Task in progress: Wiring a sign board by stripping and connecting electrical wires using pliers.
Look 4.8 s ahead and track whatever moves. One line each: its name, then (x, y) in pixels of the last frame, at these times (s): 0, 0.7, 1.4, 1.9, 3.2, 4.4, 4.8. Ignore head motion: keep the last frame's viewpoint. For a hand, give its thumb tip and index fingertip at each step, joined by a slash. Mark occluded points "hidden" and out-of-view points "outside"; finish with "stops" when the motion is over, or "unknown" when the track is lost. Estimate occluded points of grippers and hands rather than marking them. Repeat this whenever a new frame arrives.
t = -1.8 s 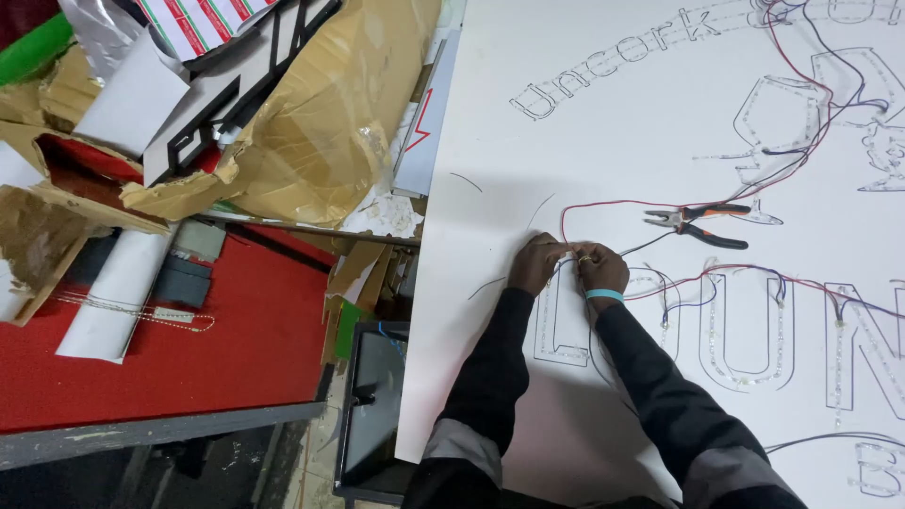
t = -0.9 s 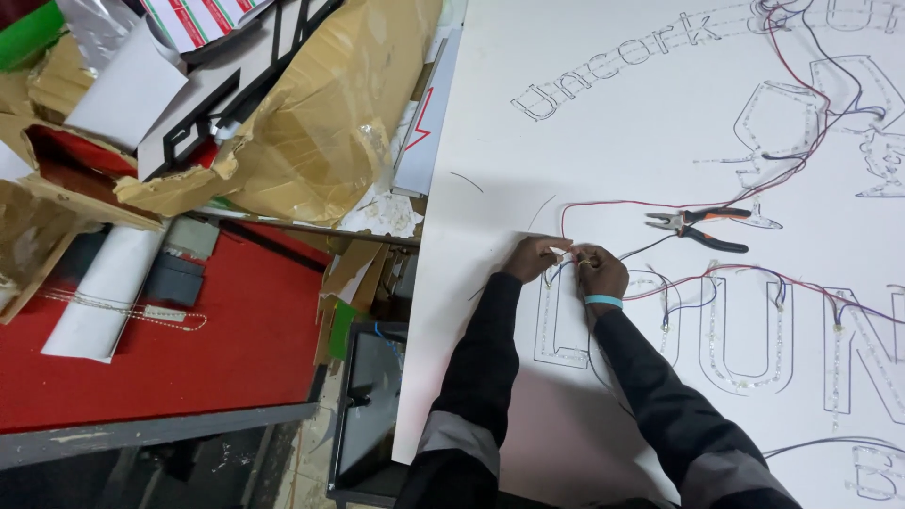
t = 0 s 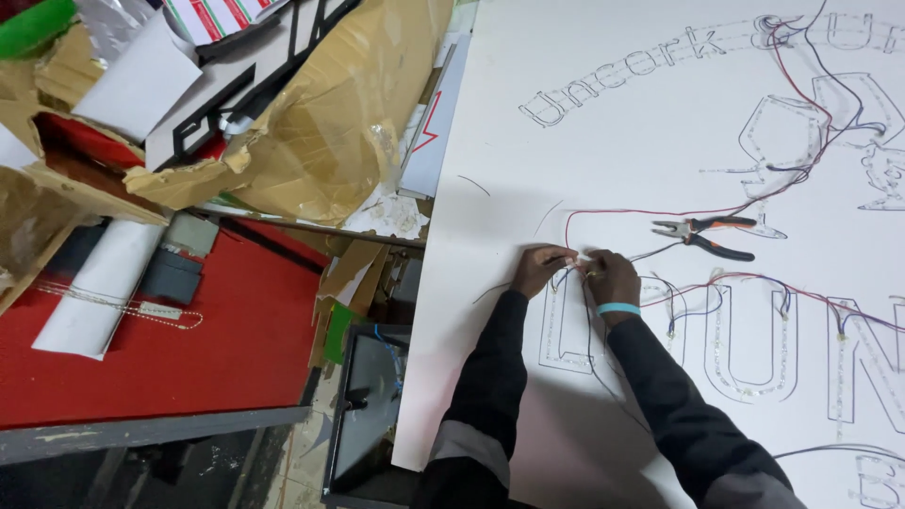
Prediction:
long black wire: (590, 353) (594, 326) (596, 350) (603, 356) (599, 366) (586, 343) (588, 345)
left hand: (574, 257)/(578, 250) (571, 246)/(577, 238) (575, 253)/(579, 245) (578, 258)/(585, 250) (577, 258)/(585, 248) (572, 248)/(548, 238) (572, 249)/(547, 237)
right hand: (592, 267)/(588, 255) (585, 264)/(579, 241) (584, 265)/(586, 263) (591, 277)/(587, 261) (584, 272)/(585, 262) (569, 264)/(568, 260) (569, 282)/(573, 247)

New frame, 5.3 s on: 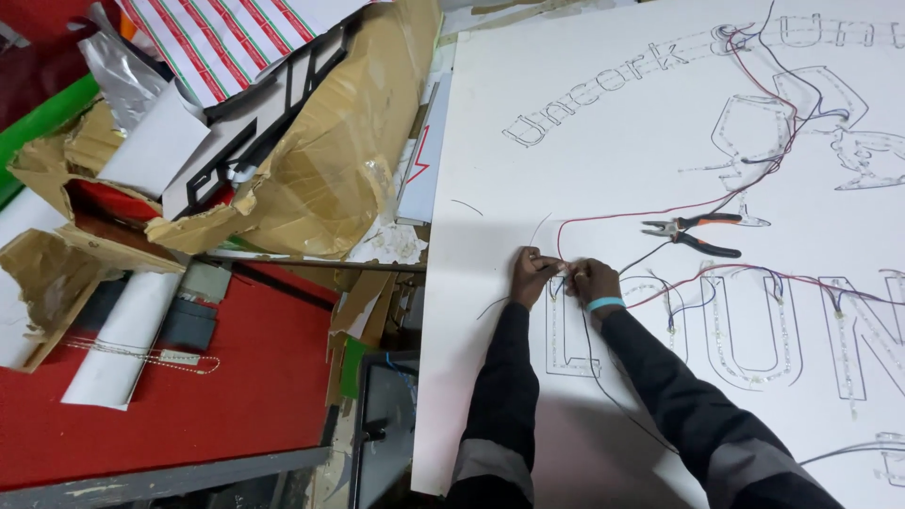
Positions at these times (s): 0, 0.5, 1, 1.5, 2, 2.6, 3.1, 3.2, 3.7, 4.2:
right hand: (576, 273)/(578, 272) (590, 260)/(588, 253) (572, 276)/(573, 276) (577, 291)/(576, 265) (576, 273)/(572, 277) (579, 273)/(576, 266) (586, 274)/(572, 270) (576, 287)/(578, 268) (579, 277)/(579, 269) (580, 279)/(580, 254)

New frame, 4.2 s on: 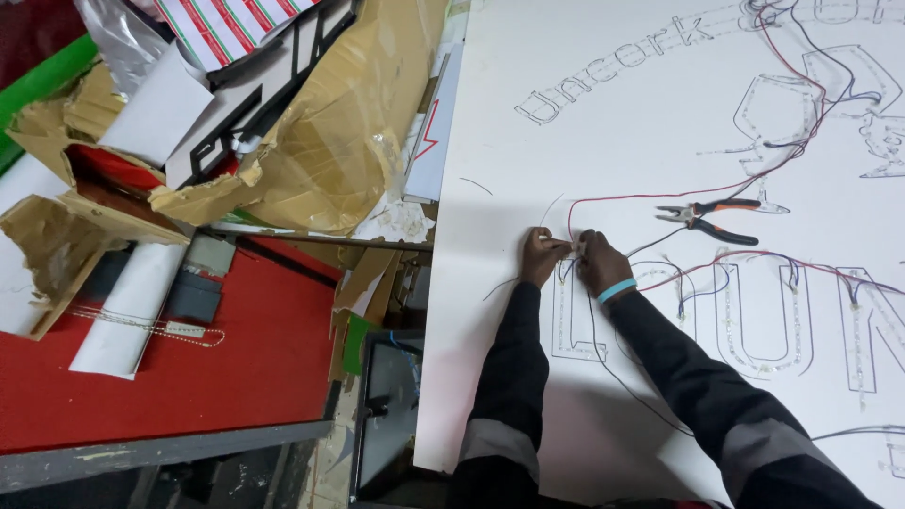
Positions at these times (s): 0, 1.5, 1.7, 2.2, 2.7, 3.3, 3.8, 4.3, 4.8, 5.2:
left hand: (574, 245)/(553, 232) (582, 248)/(578, 239) (577, 245)/(573, 238) (577, 242)/(576, 233) (582, 253)/(577, 236) (580, 252)/(575, 242) stops
right hand: (580, 264)/(581, 239) (581, 262)/(579, 262) (587, 260)/(573, 256) (579, 260)/(586, 252) (584, 253)/(578, 257) (581, 258)/(579, 249) (589, 263)/(573, 262) (579, 264)/(579, 257) (593, 253)/(591, 250) (573, 260)/(573, 257)

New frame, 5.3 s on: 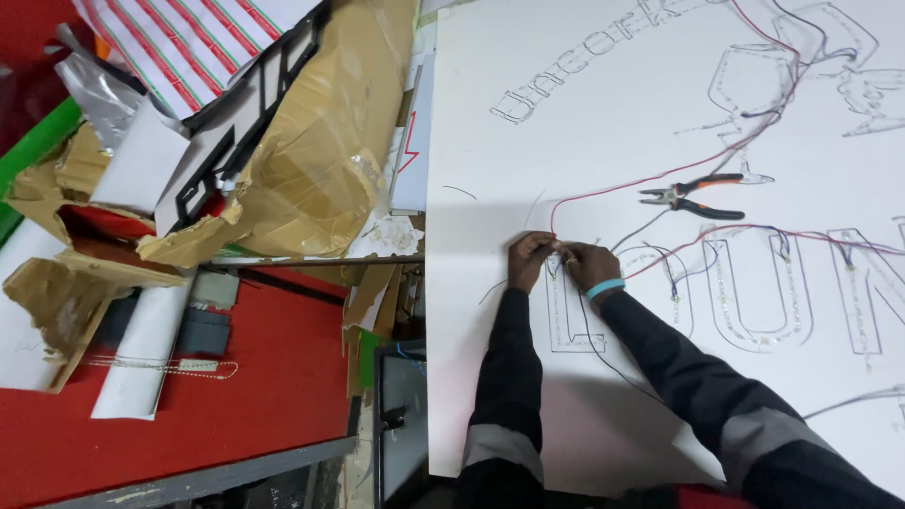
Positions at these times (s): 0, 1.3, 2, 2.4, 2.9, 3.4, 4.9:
long red wire: (556, 204) (526, 218) (522, 225) stops
long black wire: (587, 331) (551, 342) (574, 377) (576, 385) (574, 385) (573, 386) (567, 397)
left hand: (560, 241)/(555, 232) (538, 279)/(542, 263) (535, 291)/(540, 282) (540, 295)/(540, 284) (541, 297)/(539, 295) (546, 300)/(540, 298) (553, 316)/(552, 310)
right hand: (562, 250)/(562, 249) (558, 292)/(561, 290) (558, 294)/(554, 285) (545, 288)/(542, 281) (543, 287)/(542, 277) (543, 291)/(545, 284) (569, 322)/(569, 317)

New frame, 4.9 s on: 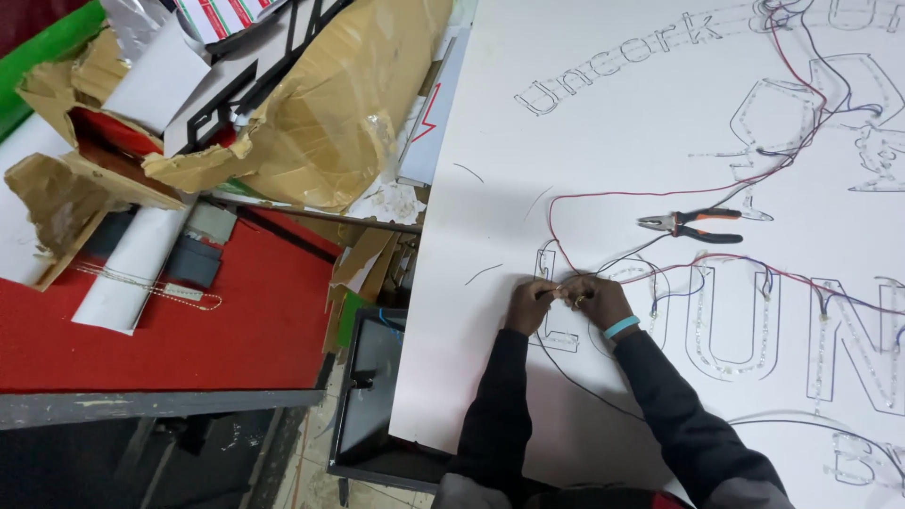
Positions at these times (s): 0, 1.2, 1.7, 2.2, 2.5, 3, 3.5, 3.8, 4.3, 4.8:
long black wire: (557, 366) (570, 375) (566, 377) (568, 379) (577, 379) (577, 380) (568, 381) stops
right hand: (574, 298)/(575, 294) (573, 281)/(570, 286) (579, 311)/(573, 291) (571, 298)/(567, 289) (571, 285)/(572, 278) (578, 275)/(578, 274) (575, 306)/(568, 303) (576, 302)/(571, 302) (570, 300)/(565, 289) (576, 297)/(575, 297)

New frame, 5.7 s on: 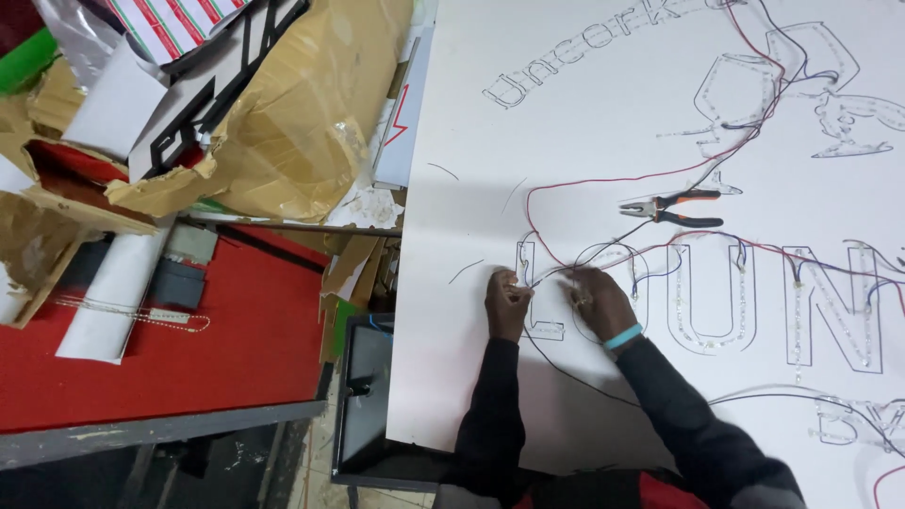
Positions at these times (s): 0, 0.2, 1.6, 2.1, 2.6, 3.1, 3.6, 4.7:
orange and black pliers: (665, 209) (665, 209) (665, 209) (665, 209) (665, 209) (665, 209) (665, 209) (727, 242)
long red wire: (532, 189) (532, 189) (535, 204) (541, 205) (537, 207) (539, 191) stops
long black wire: (546, 359) (554, 364) (595, 264) (606, 247) (606, 234) (632, 214) (642, 241) (645, 251)
left hand: (532, 288)/(515, 273) (535, 289)/(526, 284) (549, 246)/(548, 240) (550, 240)/(549, 238) (551, 229)/(554, 229) (617, 207)/(614, 213) (613, 229)/(632, 231) (618, 229)/(622, 252)
right hand: (569, 294)/(564, 275) (570, 354)/(564, 344) (641, 260)/(622, 253) (652, 248)/(643, 242) (667, 229)/(657, 224) (671, 214)/(660, 210) (677, 241)/(659, 238) (705, 244)/(702, 239)

